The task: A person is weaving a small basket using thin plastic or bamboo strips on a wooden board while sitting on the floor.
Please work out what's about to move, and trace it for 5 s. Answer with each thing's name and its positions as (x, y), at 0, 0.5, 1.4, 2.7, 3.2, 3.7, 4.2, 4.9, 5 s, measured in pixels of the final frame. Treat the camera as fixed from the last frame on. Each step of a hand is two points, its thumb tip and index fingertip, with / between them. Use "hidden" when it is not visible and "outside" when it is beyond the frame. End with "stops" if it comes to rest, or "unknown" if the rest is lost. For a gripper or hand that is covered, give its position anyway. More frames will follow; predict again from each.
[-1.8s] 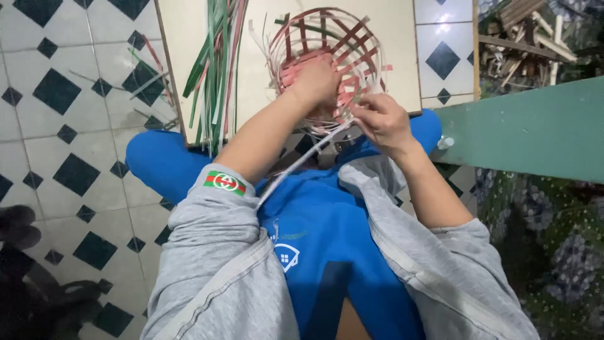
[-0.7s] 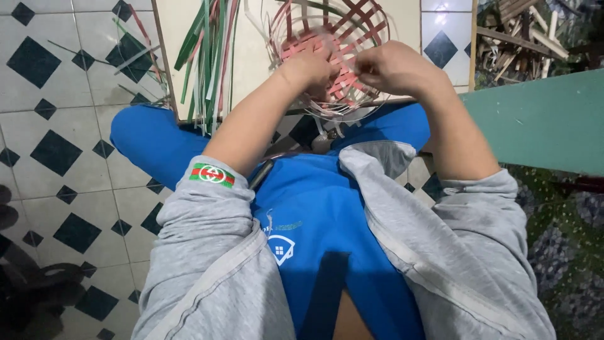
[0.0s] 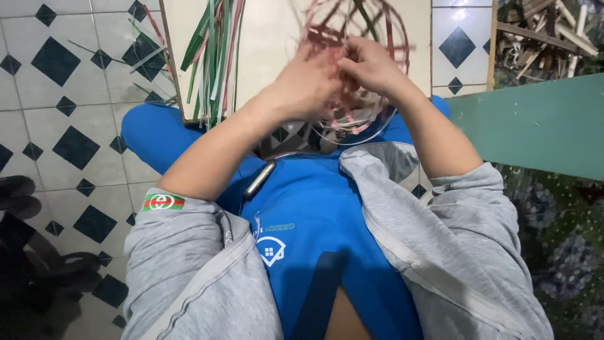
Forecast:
pink woven strip basket: (355, 62) (347, 60) (332, 69) (347, 46) (348, 58) (357, 64) (353, 66) (358, 77) (358, 77)
long white weaving strip: hidden hidden (350, 72) hidden hidden (257, 62) (308, 83) (370, 110) (368, 108)
left hand: (338, 118)/(349, 88) (334, 99)/(320, 59) (279, 59)/(287, 18) (290, 33)/outside (285, 59)/(276, 31) (293, 60)/(290, 31) (292, 50)/(290, 29) (304, 69)/(298, 39) (306, 72)/(301, 43)
right hand: (342, 61)/(345, 65) (342, 38)/(346, 31) (364, 24)/(367, 34) unknown

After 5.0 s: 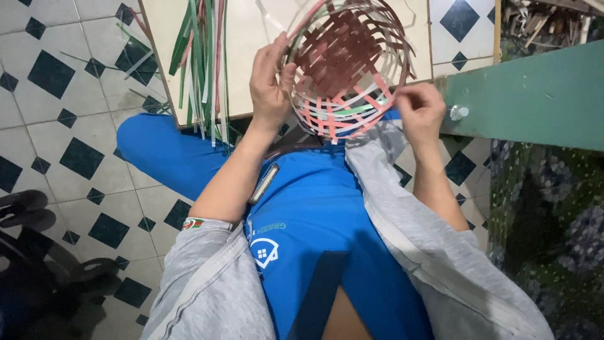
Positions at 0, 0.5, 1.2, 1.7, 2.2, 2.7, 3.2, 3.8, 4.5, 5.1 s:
pink woven strip basket: (347, 68) (345, 67) (332, 62) (336, 40) (321, 60) (319, 58) (316, 56) (313, 53) (312, 53) (313, 67)
long white weaving strip: (363, 98) hidden hidden (234, 77) (215, 118) (220, 93) (220, 93) (220, 93) hidden hidden
left hand: (292, 68)/(284, 37) (296, 61)/(289, 32) (276, 61)/(268, 44) (231, 69)/(240, 67) (108, 68)/(46, 54) (329, 78)/(340, 54) (319, 82)/(333, 64) (312, 88)/(326, 79) (321, 80)/(327, 76) (337, 74)/(339, 64)
right hand: (403, 97)/(398, 96) (363, 124)/(364, 125) (383, 86)/(385, 78) (389, 7)/outside (376, 38)/(375, 29) (375, 36)/(379, 14) (377, 39)/(370, 38) (368, 13)/(367, 14) (351, 2)/(352, 7) (367, 37)/(362, 42)

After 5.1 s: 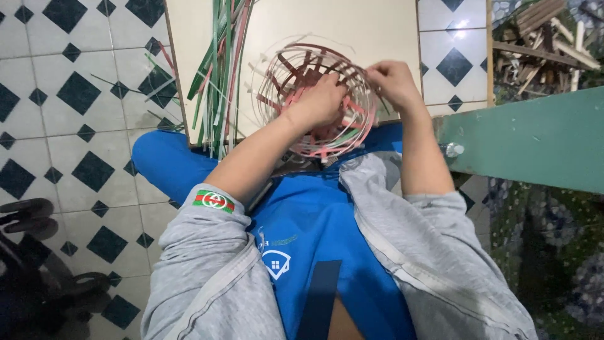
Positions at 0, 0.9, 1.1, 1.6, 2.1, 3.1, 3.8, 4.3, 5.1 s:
pink woven strip basket: (318, 98) (308, 66) (310, 62) (317, 63) (313, 66) stops
left hand: (339, 106)/(341, 97) (327, 108)/(343, 83) (324, 104)/(342, 87) (329, 102)/(343, 90) (317, 101)/(345, 84) (321, 100)/(340, 87) (340, 101)/(341, 71) (337, 104)/(341, 72) (335, 103)/(344, 75)
right hand: (367, 75)/(362, 79) (350, 105)/(352, 99) (347, 110)/(348, 106) (381, 100)/(384, 101) (361, 111)/(367, 96) (356, 110)/(350, 112) (361, 106)/(357, 100) (356, 99)/(352, 94) (379, 86)/(375, 84)

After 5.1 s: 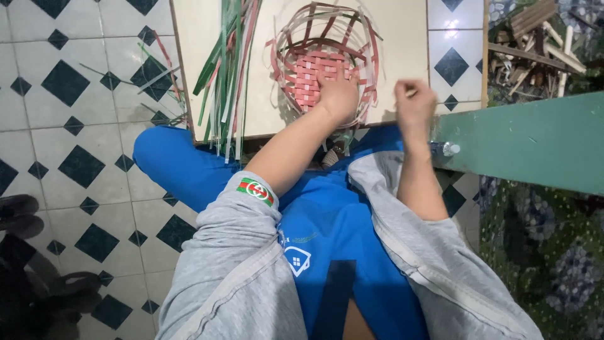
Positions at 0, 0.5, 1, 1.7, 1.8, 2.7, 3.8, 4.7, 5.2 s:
pink woven strip basket: (326, 66) (324, 80) (324, 81) (326, 81) (325, 81) (324, 81) (335, 84) (334, 91) (334, 91)
left hand: (347, 102)/(356, 74) (348, 101)/(351, 91) (349, 102)/(350, 86) (344, 98)/(345, 89) (344, 101)/(342, 94) (346, 97)/(351, 82) (324, 288)/(351, 279) (364, 208)/(381, 183) (292, 133)/(277, 117)
right hand: (395, 87)/(391, 85) (361, 63)/(361, 57) (356, 67)/(347, 68) (349, 60)/(348, 52) (350, 65)/(346, 68) (362, 31)/(361, 33) (325, 115)/(319, 102) (319, 111)/(309, 99) (330, 131)/(317, 100)

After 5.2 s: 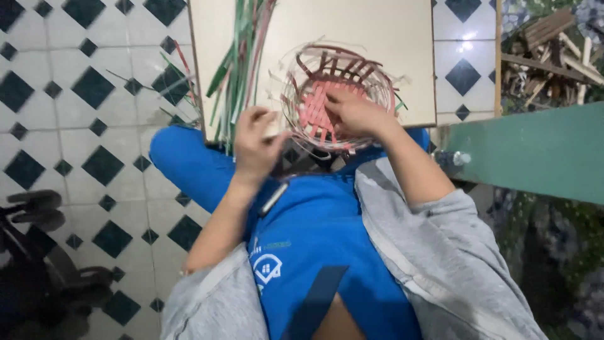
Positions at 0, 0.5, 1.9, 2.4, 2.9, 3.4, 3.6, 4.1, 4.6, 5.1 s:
left hand: (298, 135)/(284, 120) (300, 125)/(302, 115) (314, 131)/(306, 138) (318, 133)/(312, 121) (339, 140)/(329, 119) (338, 138)/(342, 124) (335, 138)/(344, 125) (339, 139)/(329, 120) (340, 140)/(343, 123) (340, 140)/(335, 123)
right hand: (336, 136)/(323, 107) (337, 141)/(323, 107) (339, 137)/(324, 102) (339, 134)/(324, 104) (337, 81)/(322, 71) (311, 66)/(309, 55) (315, 61)/(312, 58) (322, 71)/(323, 65) (298, 84)/(313, 72) (321, 66)/(321, 67)

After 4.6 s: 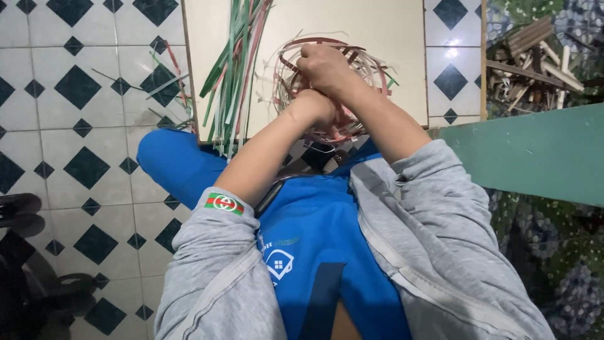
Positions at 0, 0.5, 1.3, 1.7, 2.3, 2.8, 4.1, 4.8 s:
left hand: (340, 141)/(342, 124) (340, 141)/(334, 124) (330, 140)/(328, 123) (332, 143)/(328, 125) (340, 136)/(339, 126) (327, 125)/(331, 128) (276, 71)/(267, 60) (262, 8)/(257, 29)
right hand: (296, 84)/(312, 71) (319, 66)/(320, 67) (329, 67)/(328, 67) (298, 77)/(305, 72) (382, 70)/(377, 74) (326, 63)/(326, 57) (315, 148)/(307, 132) (408, 34)/(406, 27)

